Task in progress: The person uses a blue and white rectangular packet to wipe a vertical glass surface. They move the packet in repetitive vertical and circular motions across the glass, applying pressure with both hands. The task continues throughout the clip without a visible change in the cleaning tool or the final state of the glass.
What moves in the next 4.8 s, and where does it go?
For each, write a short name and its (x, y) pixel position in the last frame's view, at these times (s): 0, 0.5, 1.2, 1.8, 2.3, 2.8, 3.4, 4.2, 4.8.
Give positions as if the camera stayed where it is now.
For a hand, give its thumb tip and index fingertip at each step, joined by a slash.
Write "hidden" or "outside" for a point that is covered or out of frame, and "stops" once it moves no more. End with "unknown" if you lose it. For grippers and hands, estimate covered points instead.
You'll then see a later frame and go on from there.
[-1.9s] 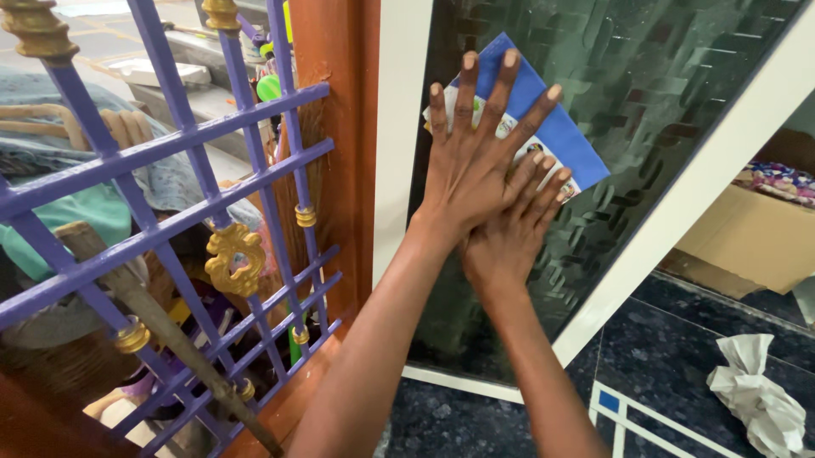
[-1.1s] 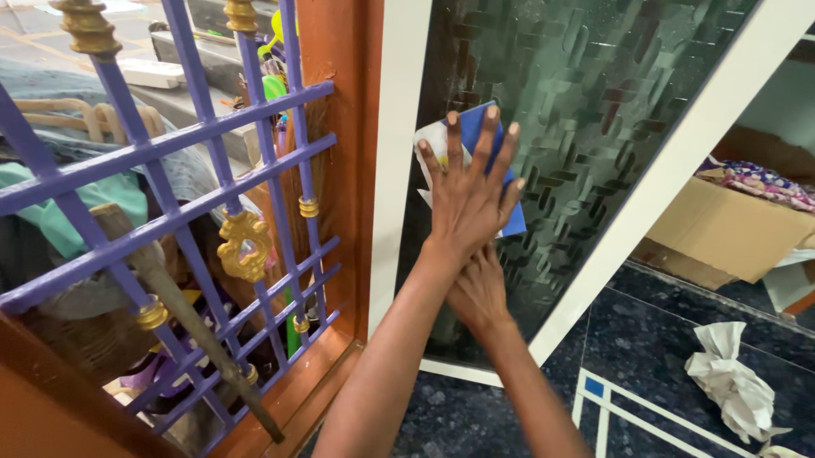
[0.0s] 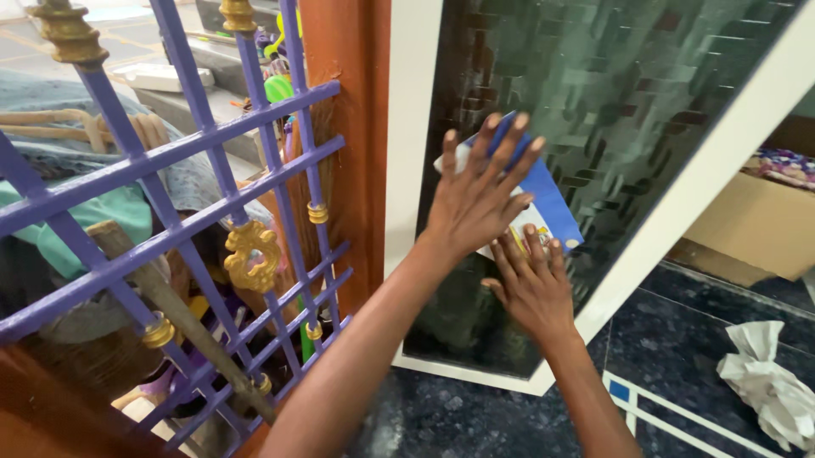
blue and white paper packet: (509, 191) (527, 163) outside outside outside outside (663, 0) (677, 30) (582, 197)
left hand: (530, 195)/(536, 139) (499, 202)/(512, 145) outside (554, 37)/outside (573, 4)/outside (629, 10)/outside (651, 36)/outside (665, 66)/outside (580, 221)/(606, 177)
right hand: (484, 277)/(494, 237) (510, 216)/(512, 177) (576, 1)/outside (585, 25)/outside (587, 13)/outside (639, 21)/outside (644, 74)/outside (663, 97)/(739, 13) (565, 243)/(606, 209)

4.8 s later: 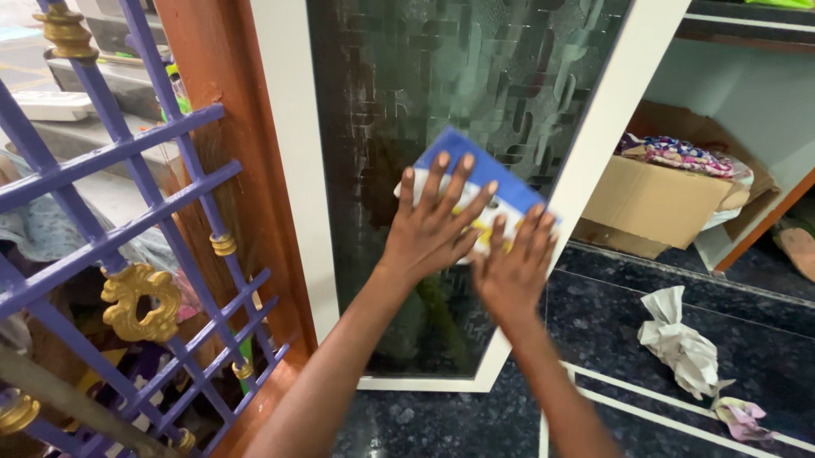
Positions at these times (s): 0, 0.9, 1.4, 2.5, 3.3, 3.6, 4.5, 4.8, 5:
blue and white paper packet: (478, 204) (409, 184) (395, 157) (420, 214) (398, 212) (394, 213) (386, 222) (381, 212) (375, 210)
left hand: (479, 227)/(491, 183) (435, 184)/(437, 136) (430, 124)/(426, 70) (469, 228)/(483, 178) (370, 171)/(401, 151) (364, 171)/(366, 129) (345, 172)/(351, 123) (340, 166)/(339, 119) (326, 166)/(323, 120)
right hand: (472, 249)/(500, 212) (382, 265)/(389, 232) (369, 246)/(370, 219) (365, 294)/(361, 269) (386, 265)/(394, 243) (398, 237)/(418, 186) (394, 186)/(382, 139) (388, 171)/(374, 123) (386, 167)/(374, 127)

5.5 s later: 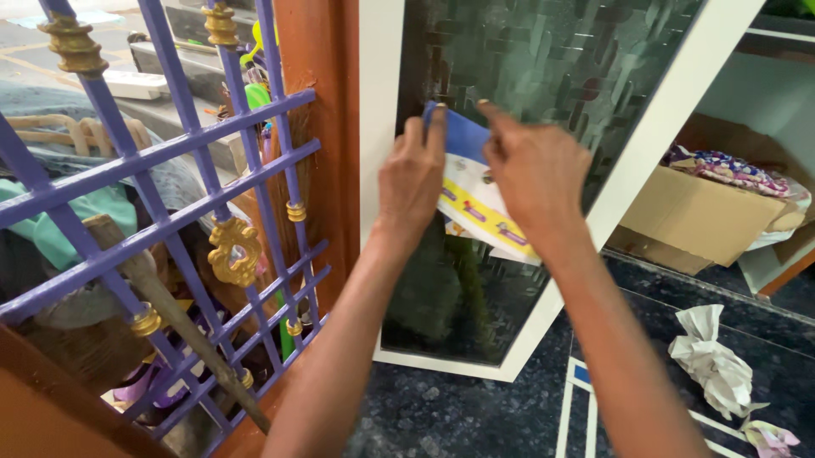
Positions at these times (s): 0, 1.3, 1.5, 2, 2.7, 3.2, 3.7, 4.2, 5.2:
blue and white paper packet: (478, 184) (473, 162) (474, 138) (493, 80) (424, 195) (413, 272) (412, 322) (430, 345) (470, 266)
left hand: (425, 151)/(434, 107) (428, 132)/(439, 104) (470, 118)/(483, 78) (472, 86)/(478, 37) (442, 197)/(446, 161) (429, 271)/(423, 241) (418, 329)/(420, 304) (411, 367)/(430, 346) (471, 287)/(476, 256)
right hand: (489, 145)/(484, 104) (465, 204)/(461, 168) (464, 178)/(459, 136) (480, 87)/(491, 45) (426, 227)/(447, 199) (419, 295)/(430, 271) (419, 353)/(420, 332) (456, 372)/(440, 348) (514, 293)/(490, 263)

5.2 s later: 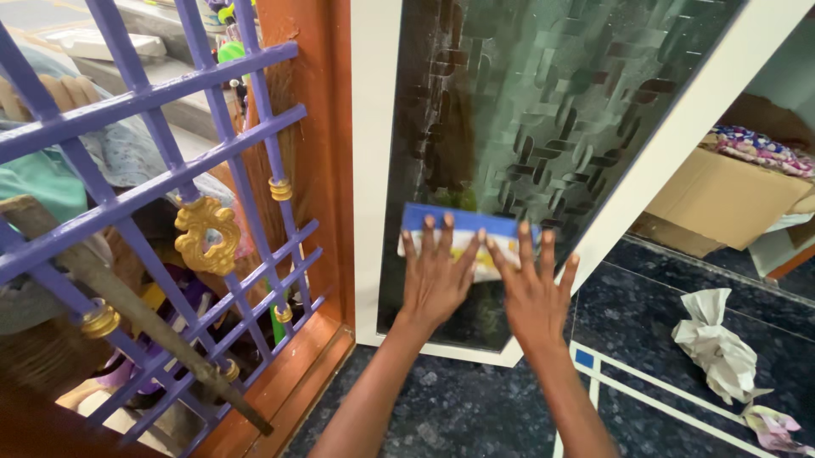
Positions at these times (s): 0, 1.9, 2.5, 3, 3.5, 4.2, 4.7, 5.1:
blue and white paper packet: (471, 244) outside outside outside outside outside outside outside
left hand: (471, 267)/(478, 232) outside outside outside outside outside outside outside
right hand: (519, 275)/(493, 241) outside outside outside outside outside outside outside

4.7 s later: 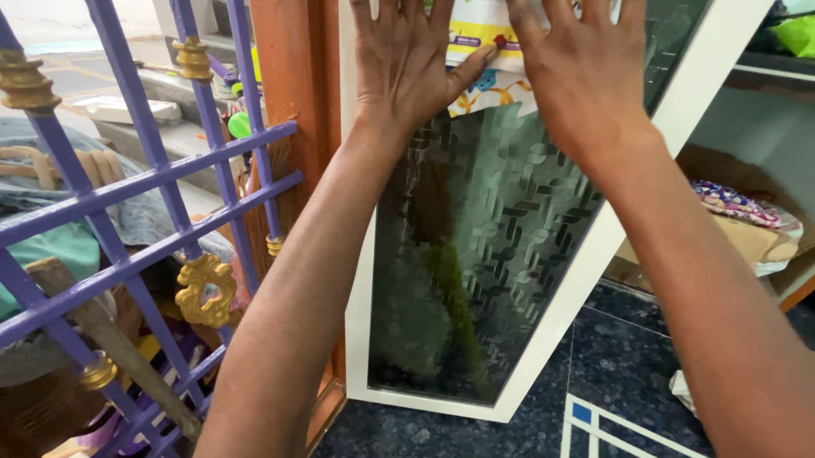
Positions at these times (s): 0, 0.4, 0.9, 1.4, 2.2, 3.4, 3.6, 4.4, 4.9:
blue and white paper packet: (486, 25) (488, 21) (490, 18) (515, 26) (616, 32) (487, 67) (479, 80) (462, 162) (454, 204)
left hand: (492, 43)/outside (494, 43)/outside (492, 48)/outside (505, 48)/outside (607, 86)/outside (462, 82)/(463, 15) (455, 98)/(451, 35) (441, 192)/(442, 146) (430, 219)/(435, 179)
right hand: (563, 57)/outside (555, 59)/outside (563, 57)/outside (573, 49)/outside (680, 61)/outside (506, 115)/(489, 64) (496, 128)/(476, 84) (483, 219)/(450, 185) (482, 257)/(444, 229)

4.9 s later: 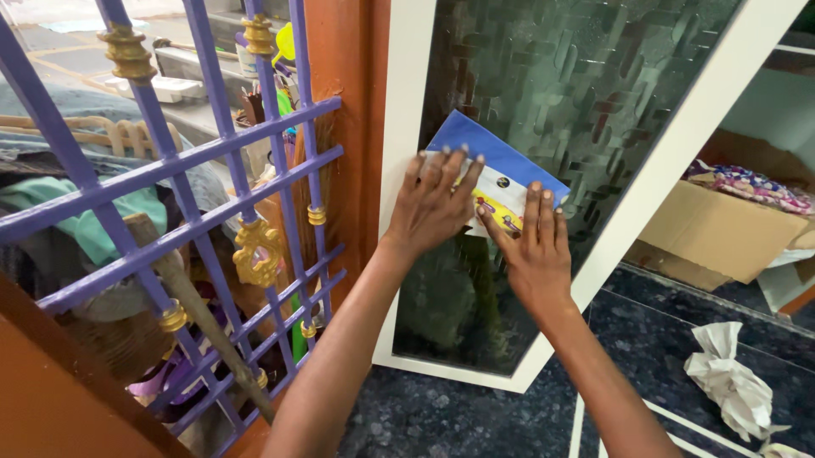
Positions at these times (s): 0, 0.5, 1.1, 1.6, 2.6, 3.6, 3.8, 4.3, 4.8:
blue and white paper packet: (494, 181) (488, 201) (469, 264) (469, 239) (474, 218) (546, 137) (565, 116) (535, 198) (509, 263)
left hand: (470, 194)/(478, 156) (453, 186)/(461, 161) (421, 278)/(434, 251) (423, 245)/(432, 221) (455, 252)/(449, 208) unknown
right hand: (516, 232)/(482, 204) (506, 250)/(475, 222) (493, 300)/(463, 274) (489, 266)/(459, 235) (483, 220)/(460, 194) unknown

